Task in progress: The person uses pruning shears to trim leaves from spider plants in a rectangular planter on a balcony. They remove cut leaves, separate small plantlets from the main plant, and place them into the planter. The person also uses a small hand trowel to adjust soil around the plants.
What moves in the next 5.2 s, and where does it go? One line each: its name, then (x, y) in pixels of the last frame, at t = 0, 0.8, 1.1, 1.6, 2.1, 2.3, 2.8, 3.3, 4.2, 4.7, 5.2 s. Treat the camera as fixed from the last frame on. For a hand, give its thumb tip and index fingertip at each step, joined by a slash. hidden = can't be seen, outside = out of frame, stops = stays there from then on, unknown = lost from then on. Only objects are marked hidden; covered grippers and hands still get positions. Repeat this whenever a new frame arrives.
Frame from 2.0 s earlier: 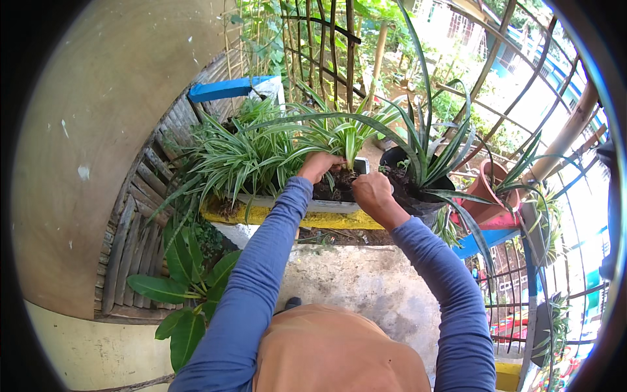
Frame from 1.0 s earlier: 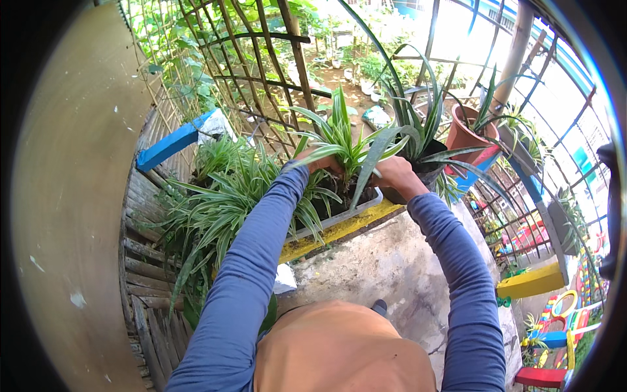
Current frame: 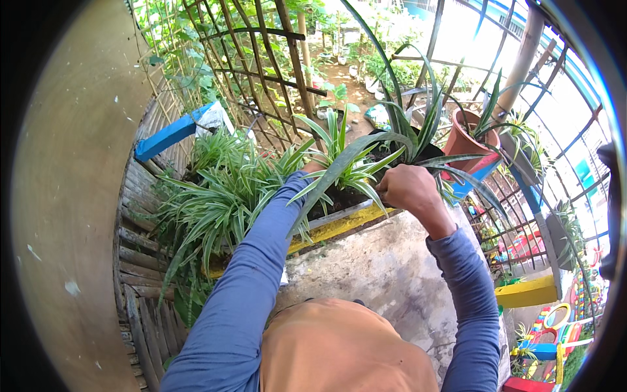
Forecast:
small spider plant: (342, 167) (343, 169) (345, 171) (342, 175) (345, 175) (352, 173) (338, 177) (337, 177) (338, 178) stops
long knife with wooden handle: (376, 192) (372, 192) (365, 196) (354, 201) (373, 207) (378, 200) hidden hidden hidden hidden (376, 233)
left hand: (335, 179)/(332, 175) (331, 179)/(326, 175) (310, 181)/(312, 168) (299, 186)/(300, 179) (313, 191)/(307, 175) (337, 189)/(339, 154) (322, 164)/(322, 164) (317, 184)/(311, 169) (328, 189)/(326, 185) (307, 183)/(306, 170) (297, 145)/(290, 134)
right hand: (390, 188)/(392, 189) (387, 190)/(384, 190) (373, 196)/(371, 195) (366, 199)/(367, 200) (380, 205)/(380, 209) (391, 197)/(394, 200) (382, 200)/(382, 204) (380, 197)/(381, 199) (354, 217)/(355, 218) (380, 212)/(382, 216) (386, 241)/(387, 239)

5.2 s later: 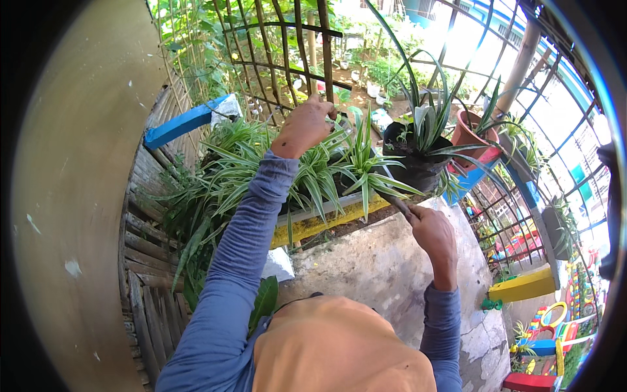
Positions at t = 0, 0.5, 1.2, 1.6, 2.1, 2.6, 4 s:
long knife with wooden handle: (402, 207) (391, 231) (420, 264) (425, 273) (305, 264) (296, 255) (289, 252)
left hand: (334, 127)/(326, 117) (276, 210)/(267, 218) (373, 197)/(369, 198) (367, 244)/(355, 250) (280, 263)/(273, 250) (266, 230)/(244, 228) (232, 238)/(228, 238)
right hand: (412, 213)/(411, 213) (408, 241)/(405, 237) (431, 283)/(430, 272) (436, 294)/(436, 283) (328, 278)/(325, 259) (315, 272)/(316, 255) (311, 277)/(302, 257)

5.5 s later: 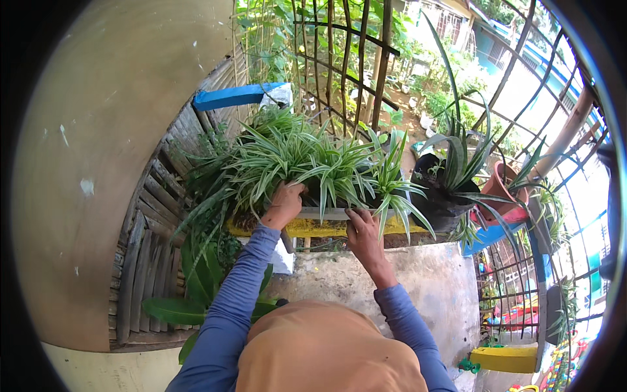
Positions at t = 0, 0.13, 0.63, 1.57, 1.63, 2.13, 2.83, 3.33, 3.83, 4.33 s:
large spider plant clump: (276, 159) (276, 159) (287, 159) (331, 149) (330, 150) (317, 156) (331, 138) (326, 135) (305, 128) (294, 129)
left hand: (300, 197)/(305, 190) (295, 192)/(303, 185) (279, 199)/(278, 192) (260, 174)/(257, 164) (256, 175)/(253, 165) (288, 204)/(283, 184) (307, 199)/(297, 173) (314, 192)/(304, 164) (312, 167)/(311, 155) (295, 157)/(300, 156)
right hand: (350, 223)/(349, 209) (335, 221)/(331, 210) (300, 190)/(303, 176) (322, 171)/(322, 170) (323, 175)/(321, 169) (329, 172)/(326, 171) (338, 165)/(332, 156) (332, 163)/(332, 155) (318, 159)/(321, 144) (312, 178)/(320, 163)

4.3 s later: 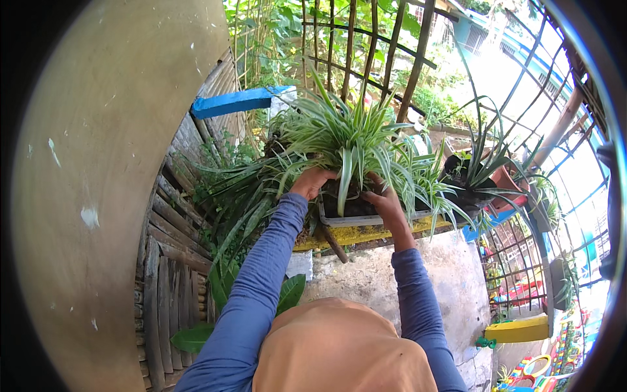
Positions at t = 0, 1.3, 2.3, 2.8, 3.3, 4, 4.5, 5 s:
large spider plant clump: (348, 142) (488, 230) (494, 234) (486, 218) (474, 217) (487, 225) stops
left hand: (341, 169)/(342, 168) (342, 171)/(344, 161) (391, 248)/(391, 246) (393, 251)/(391, 247) (428, 254)/(428, 238) (435, 273)/(438, 262) (394, 285)/(390, 284) (313, 275)/(311, 271)
right hand: (363, 191)/(364, 175) (463, 235)/(465, 221) (491, 220)/(490, 215) (466, 195)/(470, 199) (476, 208)/(470, 201) (449, 249)/(436, 247) (448, 257)/(427, 249) (363, 338)/(361, 326)

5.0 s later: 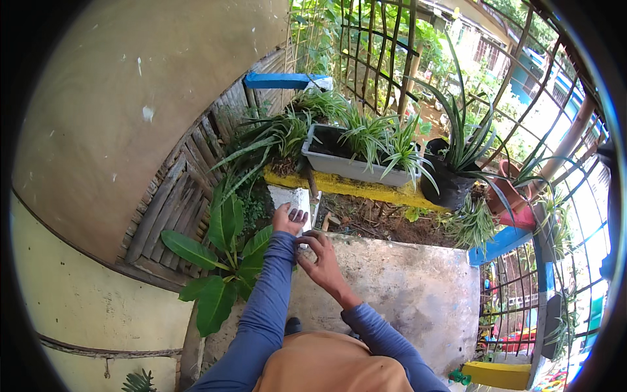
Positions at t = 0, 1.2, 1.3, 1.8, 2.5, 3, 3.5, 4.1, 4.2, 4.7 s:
left hand: (289, 204)/(290, 203) (261, 126)/(265, 125) (268, 124)/(270, 122) (334, 119)/(333, 120) (363, 106)/(366, 106) (349, 149)/(355, 150) (348, 151)/(368, 134) (348, 152)/(365, 131) (348, 152)/(365, 131) (346, 152)/(350, 141)
right hand: (301, 255)/(303, 242) (281, 211)/(279, 196) (318, 180)/(319, 169) (351, 118)/(345, 113) (362, 155)/(363, 158) (389, 145)/(394, 145) (381, 129)/(376, 124) (377, 140)/(382, 138) stops

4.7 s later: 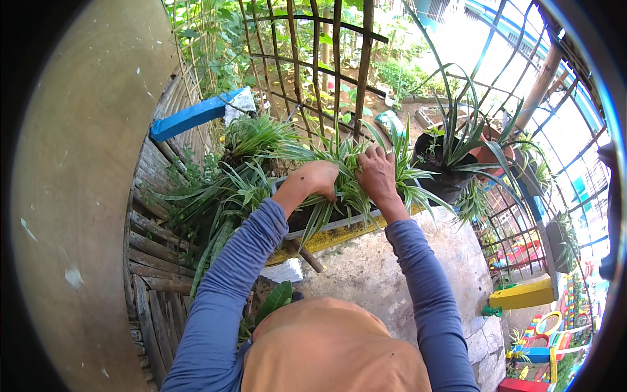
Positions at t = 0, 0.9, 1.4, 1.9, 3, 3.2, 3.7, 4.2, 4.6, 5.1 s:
medium spider plant: (347, 176) (347, 180) (347, 180) (343, 176) (335, 162) (341, 170) stops
left hand: (331, 202)/(326, 182) (334, 180)/(335, 168) (297, 182)/(298, 179) (326, 191)/(322, 183) (324, 179)/(317, 177) (320, 186)/(319, 176) (307, 194)/(294, 175) (381, 240)/(384, 210) (280, 206)/(272, 191) (341, 203)/(327, 180)
right hand: (360, 169)/(362, 163) (398, 131)/(397, 107) (379, 209)/(381, 202) (361, 206)/(362, 198) (360, 170)/(360, 168) (370, 183)/(371, 171) (405, 224)/(405, 208) (401, 207)/(366, 193) (429, 193)/(410, 180) (378, 205)/(378, 198)

